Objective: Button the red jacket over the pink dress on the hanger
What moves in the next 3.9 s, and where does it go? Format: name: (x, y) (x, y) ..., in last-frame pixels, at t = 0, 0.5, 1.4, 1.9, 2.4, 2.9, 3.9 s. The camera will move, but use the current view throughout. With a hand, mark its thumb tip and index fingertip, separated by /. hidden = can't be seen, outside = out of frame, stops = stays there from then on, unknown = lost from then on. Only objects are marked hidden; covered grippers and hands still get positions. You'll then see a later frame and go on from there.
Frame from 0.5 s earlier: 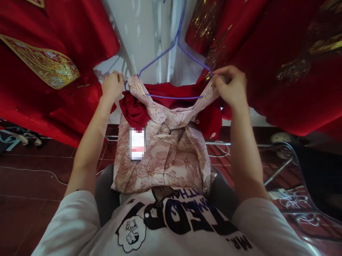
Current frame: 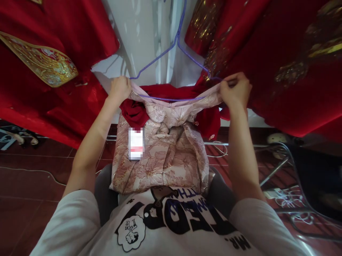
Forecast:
right hand: (223, 84)/(222, 81) (215, 110)/(213, 107) (232, 100)/(232, 97) (230, 83)/(226, 82) (209, 72)/(207, 79) (209, 71)/(212, 78) (208, 72)/(210, 81)

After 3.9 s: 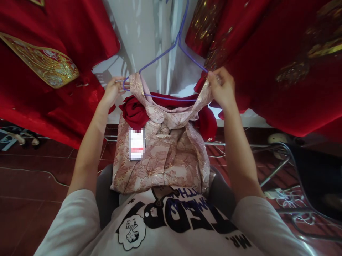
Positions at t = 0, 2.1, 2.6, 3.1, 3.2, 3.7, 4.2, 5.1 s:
red jacket with jeweled buttons: (171, 101) (179, 81) (183, 83) (172, 88) stops
left hand: (127, 77)/(125, 81) (150, 50)/(135, 59) (151, 67)/(139, 80) (156, 85)/(150, 83) (157, 87)/(149, 83) (164, 88)/(157, 84) (172, 94)/(169, 88) (174, 101)/(172, 99)
right hand: (209, 73)/(211, 82) (210, 75)/(215, 67) (254, 76)/(250, 71) unknown

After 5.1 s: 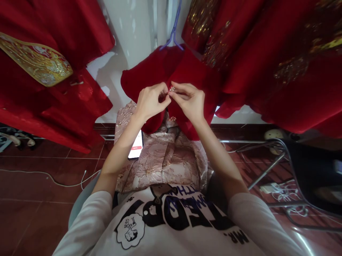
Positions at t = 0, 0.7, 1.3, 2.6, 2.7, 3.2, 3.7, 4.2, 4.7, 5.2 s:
left hand: (170, 98)/(168, 97) (170, 97)/(172, 94) (143, 102)/(146, 102) (146, 107)/(150, 103) (147, 107)/(150, 103) (148, 108)/(151, 105) (144, 124)/(145, 123) (146, 126)/(150, 125) (148, 125)/(149, 124) (150, 123)/(151, 123)
right hand: (168, 93)/(168, 83) (166, 105)/(169, 81) (193, 109)/(197, 97) (156, 107)/(155, 99) (155, 107)/(155, 99) (155, 105)/(153, 99) (170, 125)/(172, 123) (168, 128)/(170, 123) (154, 127)/(149, 126) (156, 125)/(150, 125)

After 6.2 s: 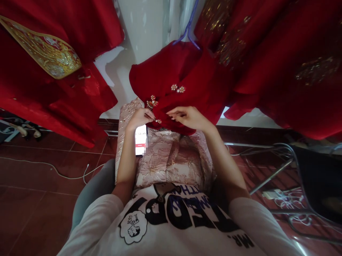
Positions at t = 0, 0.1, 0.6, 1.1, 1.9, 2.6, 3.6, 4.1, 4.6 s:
red jacket with jeweled buttons: (178, 87) (178, 87) (178, 87) (178, 88) (178, 87) (183, 87) (182, 80) (184, 73) (183, 93)
pink brocade dress: (165, 152) (165, 152) (165, 152) (165, 152) (165, 152) (165, 152) (165, 152) (166, 145) (167, 145)
left hand: (151, 121)/(153, 119) (152, 123)/(154, 121) (157, 123)/(156, 122) (157, 121)/(157, 121) (158, 106)/(158, 106) (184, 90)/(181, 88) unknown
right hand: (171, 117)/(165, 116) (172, 116)/(166, 115) (174, 115)/(167, 114) (175, 115)/(169, 113) (177, 116)/(170, 114) (179, 125)/(174, 122) (169, 72)/(187, 70) (207, 77)/(214, 78) (221, 76)/(222, 76)

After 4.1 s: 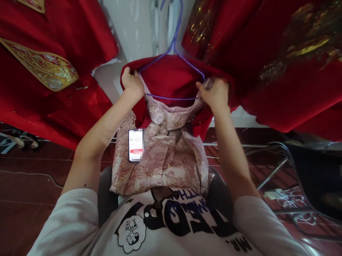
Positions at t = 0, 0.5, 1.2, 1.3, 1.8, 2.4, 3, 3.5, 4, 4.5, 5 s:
red jacket with jeweled buttons: (174, 82) (171, 100) stops
right hand: (197, 84)/(204, 85) (208, 83)/(209, 83) (220, 85)/(217, 83) (221, 92)/(217, 91) (217, 101)/(218, 98) (229, 101)/(229, 98) (231, 99)/(230, 96) (213, 80)/(209, 78) unknown

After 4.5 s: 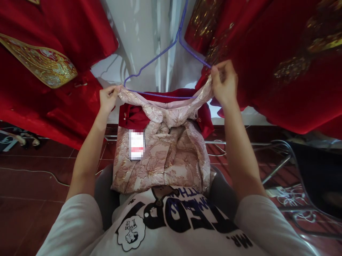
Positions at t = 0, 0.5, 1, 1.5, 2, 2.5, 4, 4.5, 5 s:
red jacket with jeweled buttons: (171, 97) (171, 97) (165, 101) (169, 88) (164, 86) (181, 80) (175, 89) stops
pink brocade dress: (163, 148) (163, 148) (164, 148) (164, 149) (164, 158) stops
left hand: (121, 85)/(121, 90) (134, 87)/(128, 81) (121, 76)/(115, 85) (157, 67)/(143, 78) (127, 58)/(120, 70) (141, 50)/(134, 62) (170, 96)/(169, 92) (165, 97)/(165, 96) (171, 101)/(170, 100)
right hand: (212, 69)/(213, 72) (210, 69)/(210, 75) (208, 66)/(208, 72) (218, 63)/(208, 82) (188, 96)/(195, 86) unknown

